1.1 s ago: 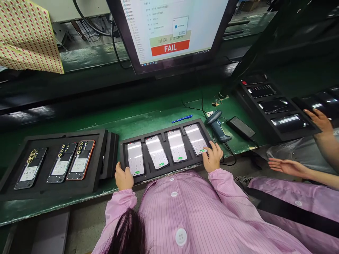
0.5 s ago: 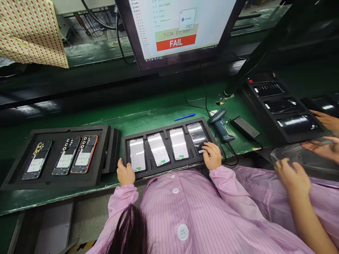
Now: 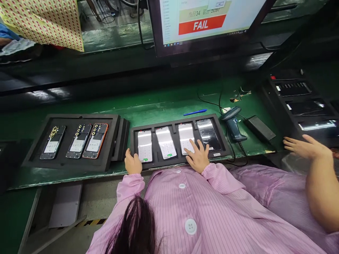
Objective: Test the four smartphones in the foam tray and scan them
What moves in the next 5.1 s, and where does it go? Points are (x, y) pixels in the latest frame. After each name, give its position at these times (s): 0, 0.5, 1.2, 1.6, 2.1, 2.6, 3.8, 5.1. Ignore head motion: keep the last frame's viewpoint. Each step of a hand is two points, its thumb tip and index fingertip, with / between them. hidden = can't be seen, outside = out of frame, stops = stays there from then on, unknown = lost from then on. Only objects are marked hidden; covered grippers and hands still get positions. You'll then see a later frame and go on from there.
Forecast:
right hand: (188, 155)/(185, 150) (190, 152)/(189, 150) (187, 153)/(186, 151) (186, 153)/(184, 151) (170, 157)/(168, 155) (172, 154)/(172, 154) (168, 158)/(166, 155) (183, 151)/(181, 146)

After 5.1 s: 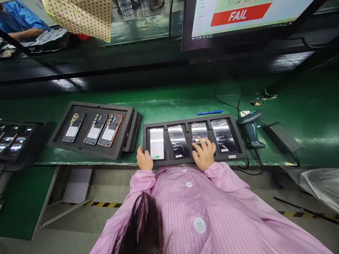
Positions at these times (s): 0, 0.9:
right hand: (193, 150)/(191, 145) (220, 145)/(218, 142)

